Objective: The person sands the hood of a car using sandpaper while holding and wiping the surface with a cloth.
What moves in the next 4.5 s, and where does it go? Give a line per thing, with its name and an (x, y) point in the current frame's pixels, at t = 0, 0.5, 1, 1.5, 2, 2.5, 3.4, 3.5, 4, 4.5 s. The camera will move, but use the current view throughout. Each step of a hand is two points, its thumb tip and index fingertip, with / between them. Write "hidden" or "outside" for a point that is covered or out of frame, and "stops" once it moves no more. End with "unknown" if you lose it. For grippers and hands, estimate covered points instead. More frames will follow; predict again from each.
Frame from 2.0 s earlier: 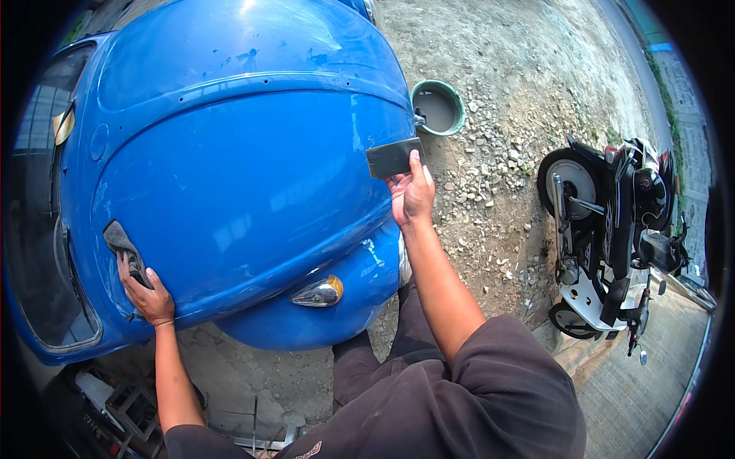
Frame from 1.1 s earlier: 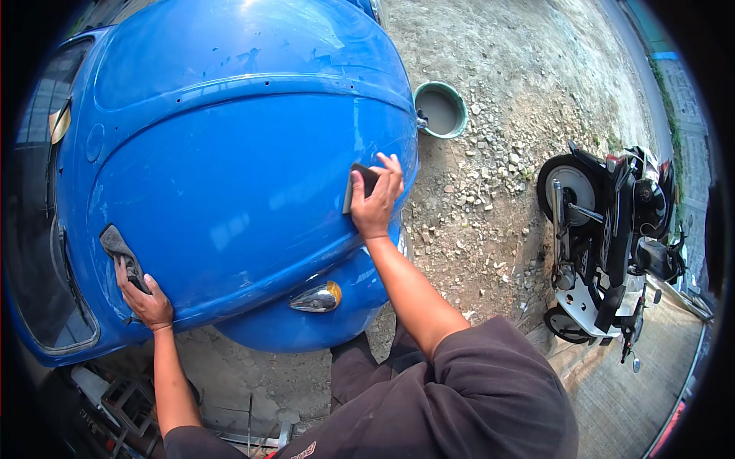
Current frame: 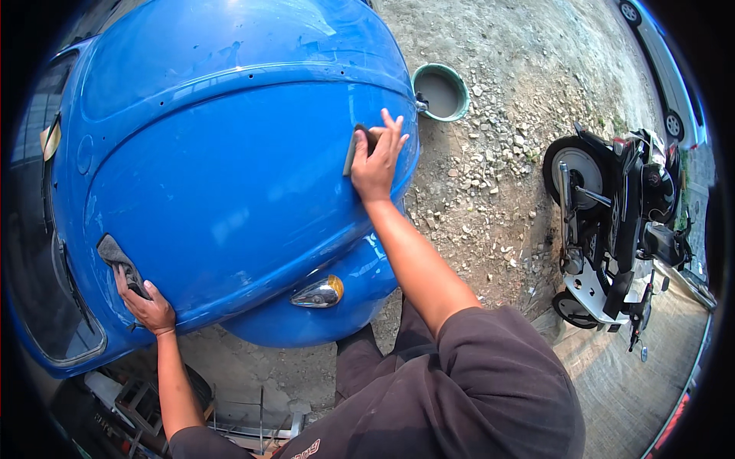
gray sandpaper piece: (356, 147) (387, 117) (343, 147) (364, 129) (332, 146) (357, 128) (363, 127) (334, 150) (355, 134) (347, 138)
gray wiping cloth: (121, 265) (195, 165) (224, 91) (250, 60) stops
left hand: (144, 280)/(119, 266) (220, 197)/(201, 161) (238, 111)/(230, 81) (270, 63)/(251, 47) stops
right hand: (357, 133)/(371, 132) (387, 107)/(400, 110) (338, 135)/(353, 133) (356, 118)/(369, 118) (328, 135)/(339, 130) (359, 118)/(370, 119) (366, 115)/(377, 116) (337, 135)/(349, 133) (354, 125)/(364, 125) (348, 125)/(358, 124)

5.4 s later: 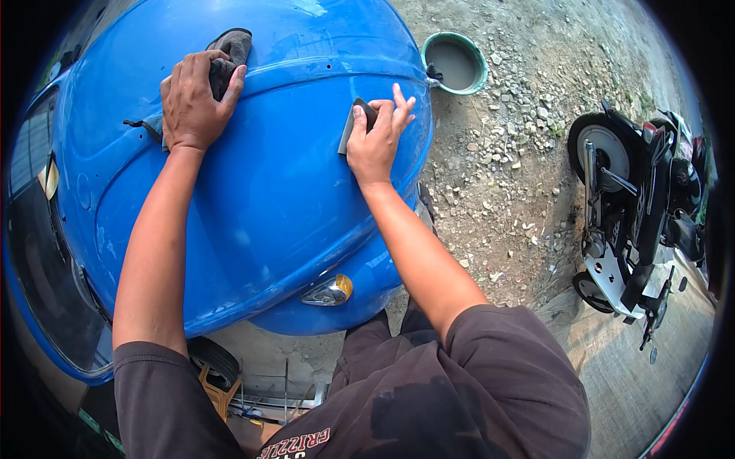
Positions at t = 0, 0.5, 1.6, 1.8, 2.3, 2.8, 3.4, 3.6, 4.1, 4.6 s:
gray sandpaper piece: (355, 123) (340, 141) (335, 143) (360, 123) (331, 147) (336, 142) (346, 117) (414, 97) (461, 78) (451, 83)
gray wiping cloth: (224, 69) (221, 72) (220, 72) (222, 69) (217, 73) (220, 73) (216, 72) (208, 81) (159, 118) (137, 127)
left hand: (240, 70)/(222, 59) (237, 73)/(220, 62) (235, 73)/(218, 61) (237, 71)/(220, 59) (232, 75)/(216, 62) (235, 73)/(218, 60) (223, 79)/(213, 64) (209, 92)/(202, 75) (154, 132)/(149, 112) (141, 140)/(127, 123)
right hand: (349, 114)/(359, 114) (343, 125)/(352, 123) (337, 128)/(346, 127) (362, 110)/(372, 112) (332, 128)/(341, 127) (334, 128)/(345, 127) (348, 99)/(360, 100) (429, 83)/(431, 91) (463, 81)/(464, 75) (453, 83)/(456, 86)

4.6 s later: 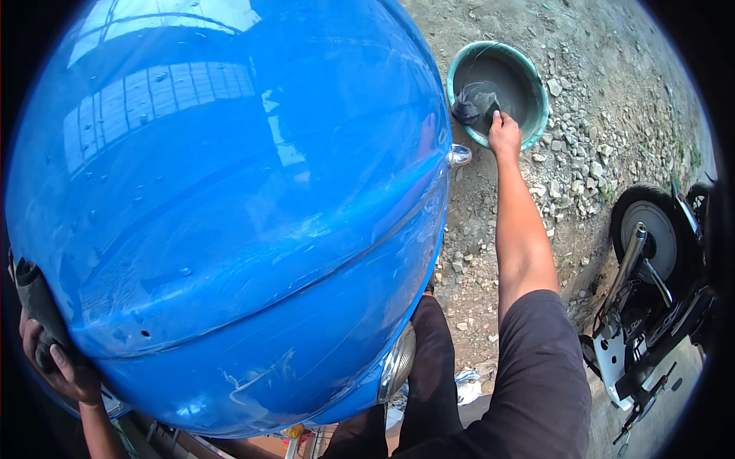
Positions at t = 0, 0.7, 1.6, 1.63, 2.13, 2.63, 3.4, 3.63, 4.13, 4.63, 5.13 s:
gray sandpaper piece: (491, 111) (269, 334) (136, 318) (136, 332) (173, 355) (349, 244) (522, 331) (495, 287) (310, 353) (241, 387) (230, 387)
gray wiping cloth: (42, 318) (58, 265) (110, 367) (112, 366) (108, 372) (116, 350) (408, 198) (344, 259) (103, 370) stops
left hand: (52, 343)/(35, 313) (70, 281)/(51, 262) (124, 370)/(111, 367) (125, 369)/(111, 365) (123, 376)/(104, 368) (163, 362)/(110, 340) (430, 230)/(434, 200) (341, 298)/(367, 257) (113, 371)/(100, 367) stops
right hand: (495, 113)/(497, 116) (272, 347)/(261, 308) (164, 333)/(116, 307) (164, 337)/(115, 313) (203, 359)/(151, 344) (336, 268)/(361, 213) (528, 331)/(518, 325) (495, 294)/(494, 279) (310, 364)/(321, 348) (271, 389)/(219, 382) (259, 390)/(208, 383)

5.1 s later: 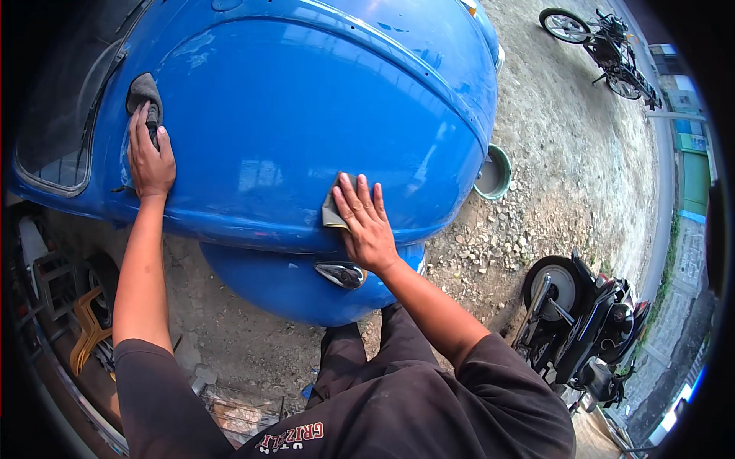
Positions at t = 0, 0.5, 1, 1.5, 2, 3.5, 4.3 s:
gray sandpaper piece: (333, 209) (378, 220) (377, 215) (391, 195) (369, 209) (358, 214) (389, 185)
gray wiping cloth: (146, 106) (146, 104) (145, 102) (149, 95) (264, 131) (329, 132) (358, 139)
left hand: (159, 124)/(148, 100) (160, 123)/(147, 100) (159, 119)/(144, 97) (166, 112)/(153, 90) (278, 173)/(279, 134) (329, 178)/(344, 139) (331, 174)/(371, 144)
right hand: (346, 229)/(337, 186) (380, 241)/(390, 204) (372, 238)/(389, 200) (382, 215)/(399, 185) (365, 228)/(384, 198) (349, 239)/(374, 204) (373, 202)/(405, 184)

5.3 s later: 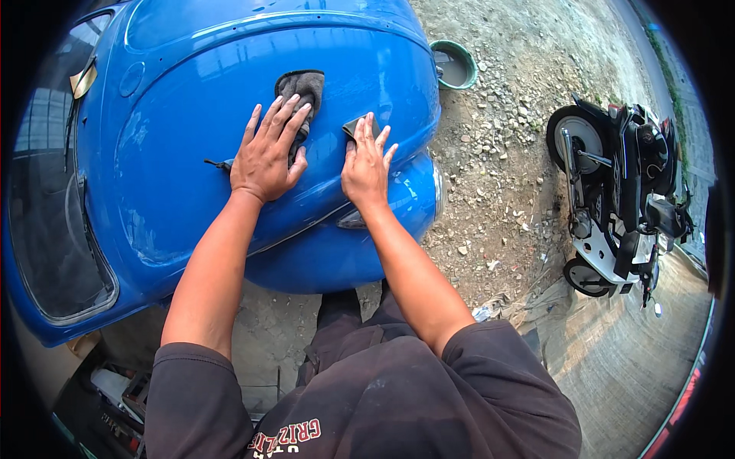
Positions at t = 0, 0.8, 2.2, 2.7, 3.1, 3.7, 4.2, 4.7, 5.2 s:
gray sandpaper piece: (354, 127) (387, 104) (356, 138) (342, 154) (366, 138) (364, 140) (342, 157) (350, 145) (357, 143)
right hand: (349, 153)/(363, 122) (393, 106)/(385, 113) (365, 120)/(375, 124) (356, 127)/(367, 130) (374, 116)/(385, 120) (370, 120)/(379, 125) (354, 134)/(363, 136) (365, 124)/(374, 129) (370, 124)/(378, 128)

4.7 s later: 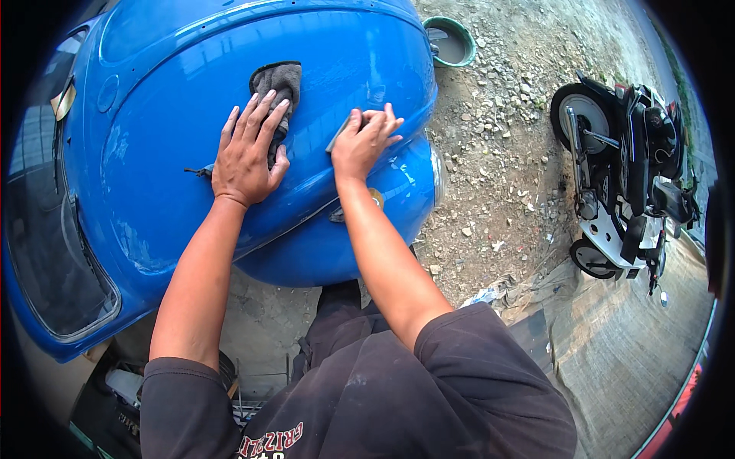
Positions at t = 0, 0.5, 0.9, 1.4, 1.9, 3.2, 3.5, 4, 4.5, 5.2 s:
gray sandpaper piece: (339, 134) (346, 132) (336, 135) (331, 141) (320, 141) (475, 237) (474, 201) (437, 162) (307, 135) (307, 154)
gray wiping cloth: (274, 98) (270, 102) (268, 98) (262, 102) (263, 102) (418, 100) (271, 92) (123, 238) stops
left hand: (278, 147)/(286, 100) (268, 150)/(281, 102) (267, 149)/(280, 100) (262, 152)/(273, 103) (261, 153)/(273, 104) (414, 126)/(420, 105) (275, 130)/(272, 90) (131, 247)/(111, 238) (136, 239)/(115, 228) (133, 242)/(114, 230)
right hand: (353, 110)/(363, 116) (358, 110)/(368, 114) (352, 109)/(361, 112) (340, 114)/(349, 114) (322, 118)/(333, 119) (481, 232)/(485, 227) (478, 194)/(487, 186) (437, 145)/(442, 137) (292, 137)/(300, 126) (293, 162)/(299, 150)

